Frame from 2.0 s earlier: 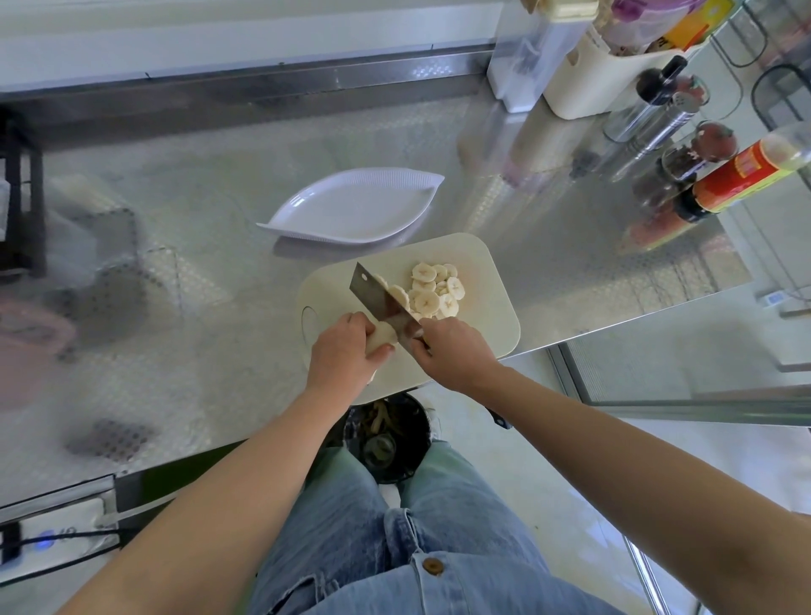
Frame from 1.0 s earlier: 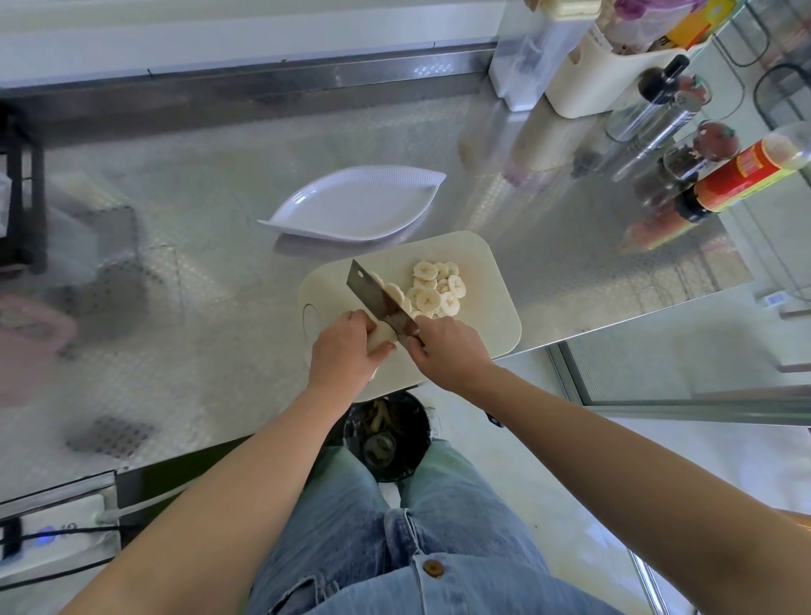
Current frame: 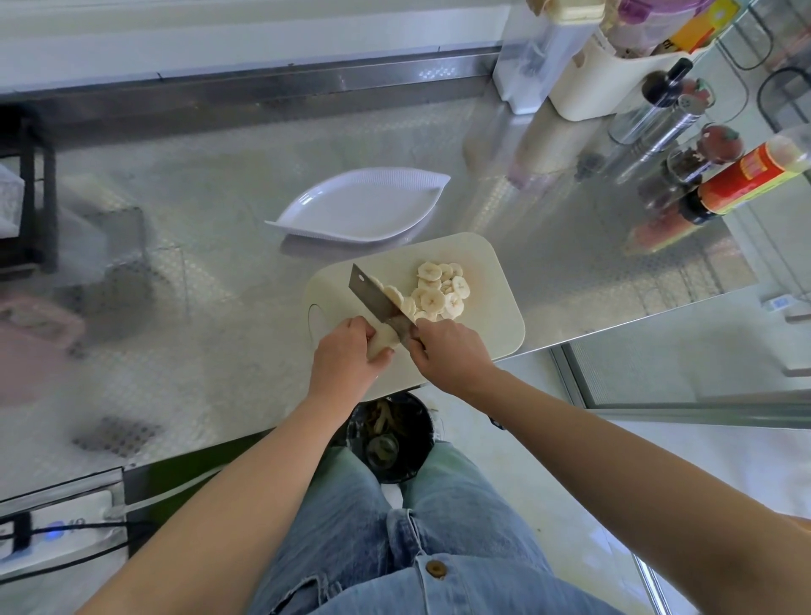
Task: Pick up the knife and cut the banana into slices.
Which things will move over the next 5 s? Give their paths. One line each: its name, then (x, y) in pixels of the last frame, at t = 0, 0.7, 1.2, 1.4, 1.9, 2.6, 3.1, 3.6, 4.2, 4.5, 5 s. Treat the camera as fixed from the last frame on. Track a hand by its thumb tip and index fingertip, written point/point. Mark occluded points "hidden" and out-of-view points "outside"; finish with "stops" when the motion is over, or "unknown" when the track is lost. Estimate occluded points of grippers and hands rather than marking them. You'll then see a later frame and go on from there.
cleaver with black handle: (385, 307) (388, 306) (380, 312) (381, 305) (387, 306) (389, 303) (382, 310) (383, 304) (375, 315) (383, 317) (403, 293)
left hand: (390, 347)/(371, 334) (388, 346)/(371, 338) (392, 347)/(372, 337) (391, 347)/(371, 337) (390, 347)/(370, 335) (390, 346)/(370, 335) (391, 345)/(370, 335) (385, 361)/(364, 345) (382, 357)/(364, 350) (382, 356)/(365, 348) (387, 340)/(374, 332)
right hand: (413, 332)/(425, 340) (419, 328)/(428, 336) (408, 339)/(421, 346) (410, 336)/(430, 354) (416, 331)/(441, 349) (414, 328)/(434, 340) (407, 335)/(420, 341) (405, 333)/(422, 342) (404, 340)/(420, 349) (409, 340)/(423, 348) (425, 318)/(447, 330)

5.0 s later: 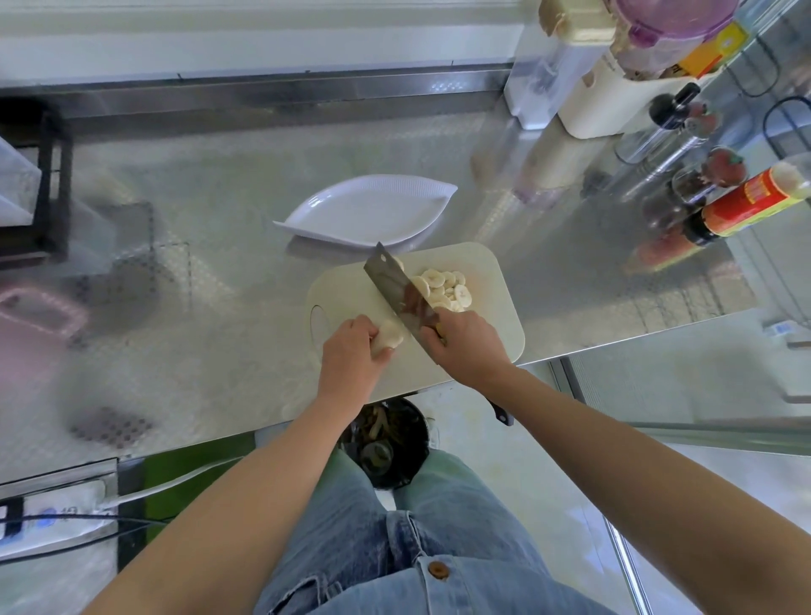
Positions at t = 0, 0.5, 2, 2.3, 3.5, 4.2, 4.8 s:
cleaver with black handle: (405, 298) (401, 304) (396, 309) (389, 312) (393, 299) (383, 310) (397, 309)
right hand: (427, 324)/(447, 337) (424, 324)/(432, 333) (424, 331)/(440, 343) (412, 338)/(430, 346) (418, 324)/(440, 339) (408, 338)/(422, 345) (423, 331)/(442, 342)

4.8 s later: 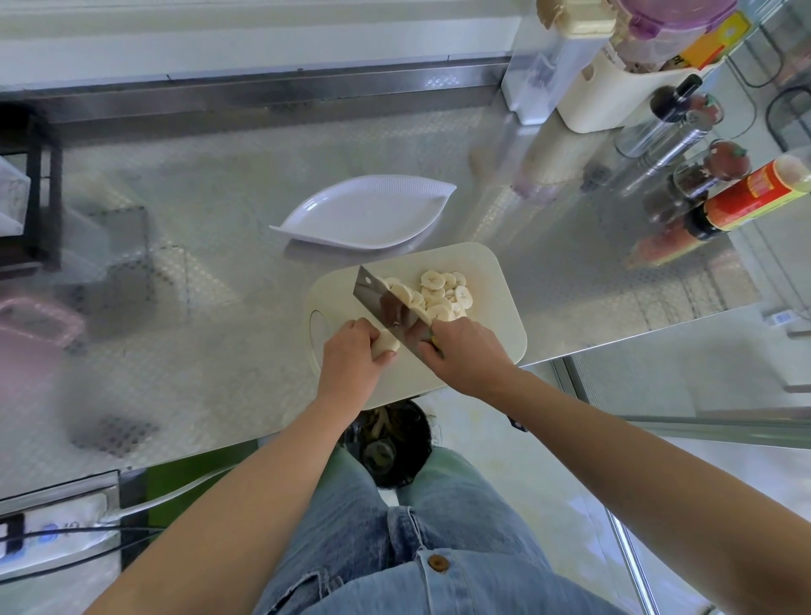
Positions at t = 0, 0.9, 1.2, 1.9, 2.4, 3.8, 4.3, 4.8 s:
cleaver with black handle: (397, 314) (395, 309) (389, 318) (390, 312) (381, 320) (389, 316) (381, 323) (385, 314)
right hand: (424, 336)/(443, 347) (420, 331)/(445, 346) (418, 339)/(434, 349) (419, 331)/(439, 344) (409, 347)/(423, 356) (416, 340)/(438, 351) (412, 349)/(427, 358) (412, 336)/(434, 347)

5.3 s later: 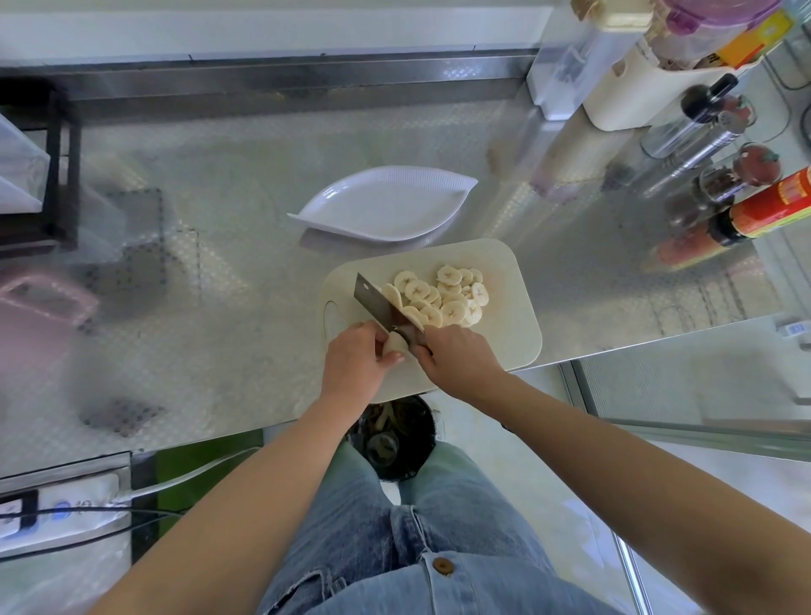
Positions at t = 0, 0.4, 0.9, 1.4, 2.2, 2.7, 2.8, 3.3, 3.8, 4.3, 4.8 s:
cleaver with black handle: (390, 314) (396, 308) (389, 312) (403, 306) (413, 306) (406, 309) stops
right hand: (419, 340)/(433, 351) (424, 332)/(445, 343) (416, 338)/(429, 347) (424, 331)/(438, 341) (433, 330)/(455, 341) (427, 338)/(443, 349) (429, 331)/(448, 342) (435, 333)/(452, 343) (430, 337)/(444, 343) stops

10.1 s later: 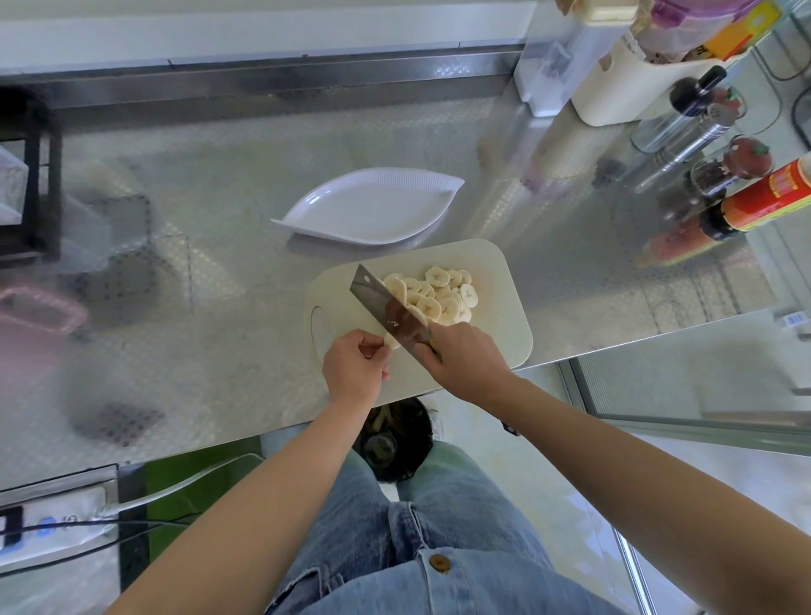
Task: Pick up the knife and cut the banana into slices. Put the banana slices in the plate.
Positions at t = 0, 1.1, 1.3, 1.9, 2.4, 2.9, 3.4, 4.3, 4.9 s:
cleaver with black handle: (393, 313) (391, 318) (388, 319) (391, 317) (387, 318) (403, 304) (416, 296) (408, 227) (383, 213)
left hand: (387, 345)/(387, 348) (389, 345)/(388, 350) (389, 345)/(387, 352) (388, 346)/(388, 350) (387, 347)/(385, 352) (388, 343)/(385, 352) (376, 303)/(374, 323) (339, 243)/(340, 247) (401, 224)/(412, 244)
right hand: (418, 338)/(439, 348) (417, 341)/(437, 349) (414, 343)/(435, 353) (417, 340)/(437, 348) (415, 343)/(436, 352) (422, 334)/(444, 349) (443, 327)/(462, 334) (442, 264)/(459, 264) (407, 250)/(410, 260)

